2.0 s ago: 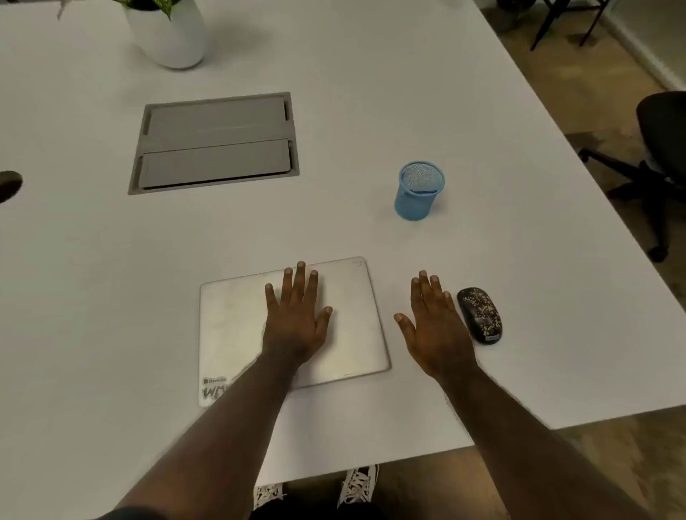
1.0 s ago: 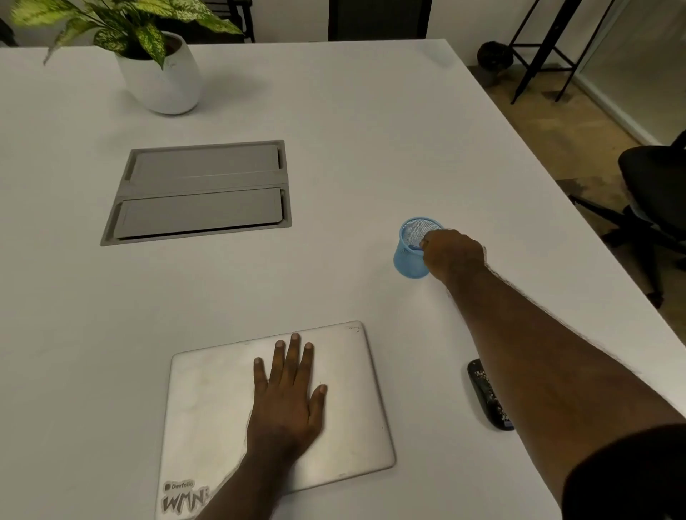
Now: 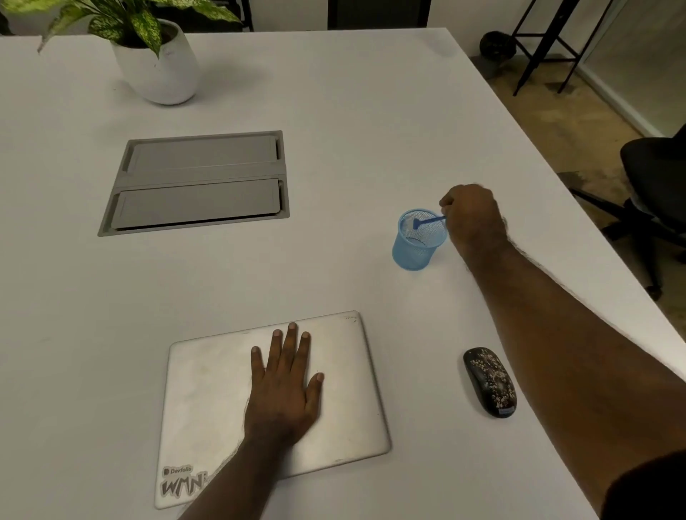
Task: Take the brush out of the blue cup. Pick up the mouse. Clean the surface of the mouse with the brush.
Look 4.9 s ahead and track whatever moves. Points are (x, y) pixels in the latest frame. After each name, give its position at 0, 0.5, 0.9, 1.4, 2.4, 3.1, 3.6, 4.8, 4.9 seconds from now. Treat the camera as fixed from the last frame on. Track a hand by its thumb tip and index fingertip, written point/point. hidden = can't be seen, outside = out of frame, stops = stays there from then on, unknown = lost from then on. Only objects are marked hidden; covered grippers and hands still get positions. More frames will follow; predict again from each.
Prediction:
small blue brush with white bristles: (432, 220) (504, 353) (561, 383) (540, 361) (617, 408) hidden hidden hidden hidden
black wireless computer mouse: (490, 382) (490, 382) (490, 382) (491, 381) (515, 408) outside outside outside outside
left hand: (314, 377)/(303, 337) (321, 371)/(303, 335) (430, 372)/(434, 341) (481, 385)/(488, 381) (498, 387)/(528, 401) outside outside outside outside
right hand: (455, 208)/(448, 205) (515, 386)/(504, 371) (556, 404)/(545, 398) (530, 377)/(517, 374) (594, 426)/(574, 422) outside unknown

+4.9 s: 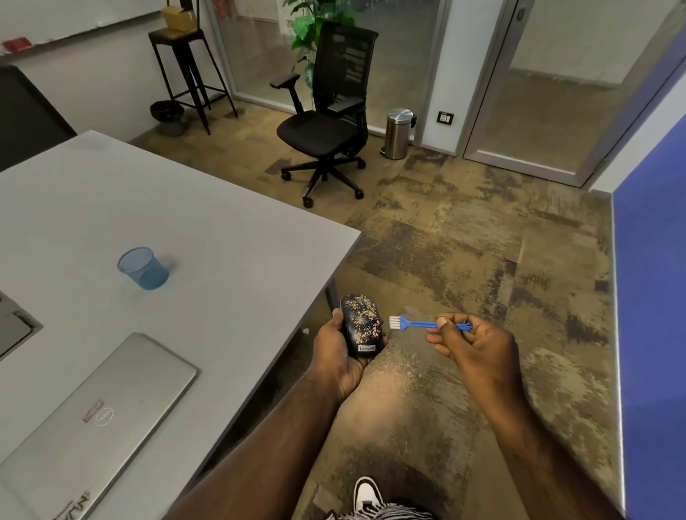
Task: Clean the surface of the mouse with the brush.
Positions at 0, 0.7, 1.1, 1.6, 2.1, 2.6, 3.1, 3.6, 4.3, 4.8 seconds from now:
small blue brush with white bristles: (429, 325) (438, 316) (427, 313) (427, 301) (430, 297) (438, 305) (442, 307) (433, 320) (438, 327) (428, 326)
black wireless computer mouse: (361, 326) (372, 324) (375, 325) (379, 326) (381, 327) (378, 326) (379, 323) stops
left hand: (340, 309)/(371, 312) (351, 310)/(383, 312) (354, 309)/(383, 315) (356, 309)/(390, 316) (358, 311)/(392, 319) (355, 310)/(387, 316) (356, 307)/(387, 312) (354, 305)/(385, 309) stops
right hand: (441, 319)/(437, 316) (450, 311)/(449, 308) (440, 306)/(438, 302) (438, 293)/(438, 293) (439, 291)/(437, 289) (448, 299)/(448, 298) (452, 302)/(452, 299) (440, 312)/(441, 309) (444, 326)/(441, 318) (435, 322)/(433, 315)

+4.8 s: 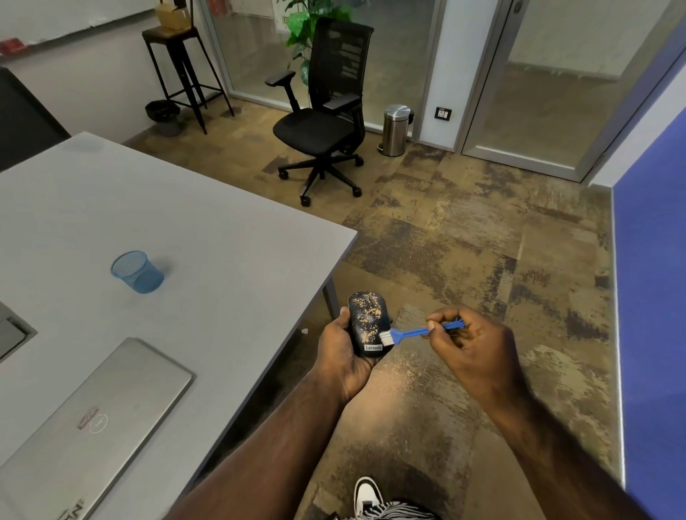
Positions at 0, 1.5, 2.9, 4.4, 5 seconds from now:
small blue brush with white bristles: (421, 331) (433, 302) (426, 290) (429, 301) (428, 310)
black wireless computer mouse: (369, 324) (381, 330) (386, 333) (386, 334) (386, 340)
left hand: (347, 308)/(379, 310) (359, 313)/(393, 319) (363, 316)/(400, 324) (363, 316)/(400, 325) (364, 321)/(402, 330)
right hand: (429, 327)/(426, 320) (440, 296)/(439, 291) (435, 282)/(432, 281) (438, 294)/(435, 290) (440, 301)/(431, 301)

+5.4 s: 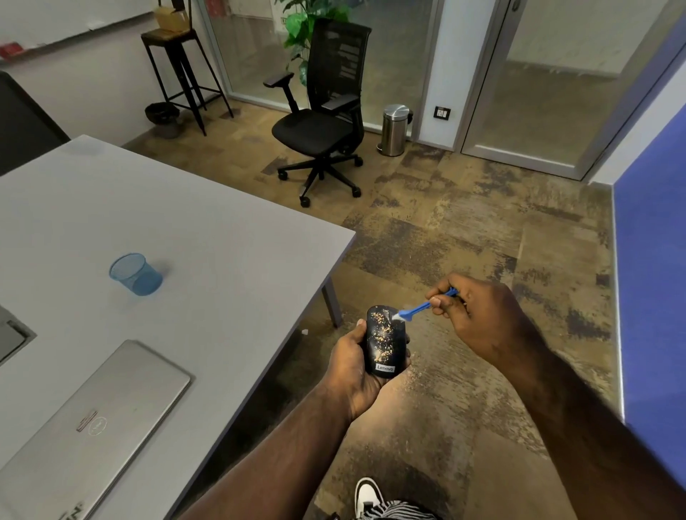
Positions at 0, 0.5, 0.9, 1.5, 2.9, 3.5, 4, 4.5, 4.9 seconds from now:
small blue brush with white bristles: (424, 306) (427, 323) (432, 333) (432, 316) (412, 333) (427, 312) (436, 303) (435, 290) (441, 297)
black wireless computer mouse: (385, 341) (378, 336) (375, 329) (375, 324) (377, 316) stops
left hand: (362, 323)/(399, 332) (357, 317)/(387, 322) (353, 311)/(382, 316) (352, 308)/(380, 312) (354, 301)/(385, 305) (354, 301)/(384, 303) (354, 299)/(383, 302) (354, 300)/(386, 304) (356, 300)/(388, 304)
right hand: (434, 298)/(427, 299) (439, 313)/(432, 311) (447, 331)/(441, 326) (454, 319)/(443, 310) (425, 327)/(418, 322) (440, 307)/(433, 301) (450, 298)/(444, 290) (449, 286)/(443, 279) (455, 295)/(450, 287)

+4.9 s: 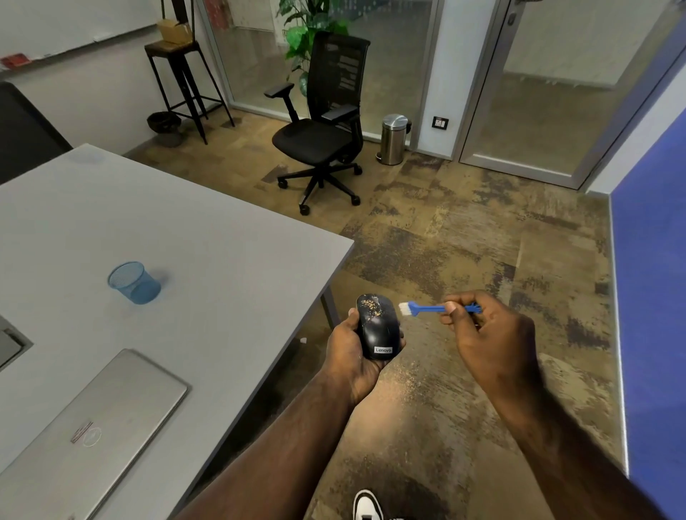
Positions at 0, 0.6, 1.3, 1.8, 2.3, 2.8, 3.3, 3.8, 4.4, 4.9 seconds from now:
small blue brush with white bristles: (437, 309) (439, 306) (438, 304) (438, 311) (436, 306) (421, 321) (434, 310) (442, 301) (430, 300) (431, 296)
black wireless computer mouse: (378, 327) (384, 332) (384, 334) (385, 333) (392, 338) (395, 339) (395, 342) (395, 344) stops
left hand: (353, 310)/(385, 315) (360, 313)/(393, 322) (362, 315)/(397, 323) (364, 314)/(398, 321) (370, 317)/(408, 329) (373, 319)/(410, 330) (372, 321)/(411, 332) (373, 323)/(411, 333) (372, 323)/(410, 334) (378, 325)/(412, 335)
right hand: (451, 306)/(445, 299) (450, 299)/(444, 293) (450, 295)/(446, 292) (452, 299)/(447, 297) (449, 291)/(445, 291) (431, 304)/(427, 304) (444, 294)/(442, 296) (454, 289)/(449, 285) (442, 287)/(438, 289) (440, 285)/(435, 286)

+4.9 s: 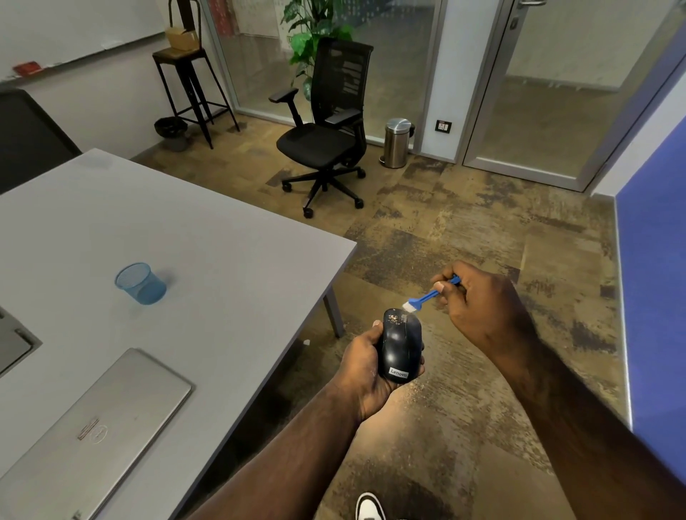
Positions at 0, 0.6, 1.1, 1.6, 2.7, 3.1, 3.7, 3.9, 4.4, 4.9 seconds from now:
small blue brush with white bristles: (431, 295) (429, 302) (434, 292) (429, 297) (424, 313) (439, 298) (435, 299) (439, 304) (434, 306) (436, 296)
black wireless computer mouse: (400, 345) (400, 346) (401, 346) (401, 348) (398, 349) (399, 347) (396, 343) (395, 345) (391, 338) (390, 335)
left hand: (379, 324)/(412, 334) (378, 323)/(409, 334) (378, 324)/(410, 335) (378, 326)/(412, 337) (375, 327)/(410, 339) (377, 325)/(411, 338) (375, 321)/(408, 333) (374, 323)/(408, 336) (370, 317)/(404, 326) (369, 314)/(405, 324)
right hand: (440, 283)/(434, 285) (435, 288)/(431, 289) (443, 279)/(440, 280) (439, 283)/(435, 284) (431, 296)/(429, 299) (447, 288)/(442, 288) (445, 284)/(442, 287) (446, 285)/(444, 288) (443, 287)/(440, 290) (446, 283)/(443, 284)

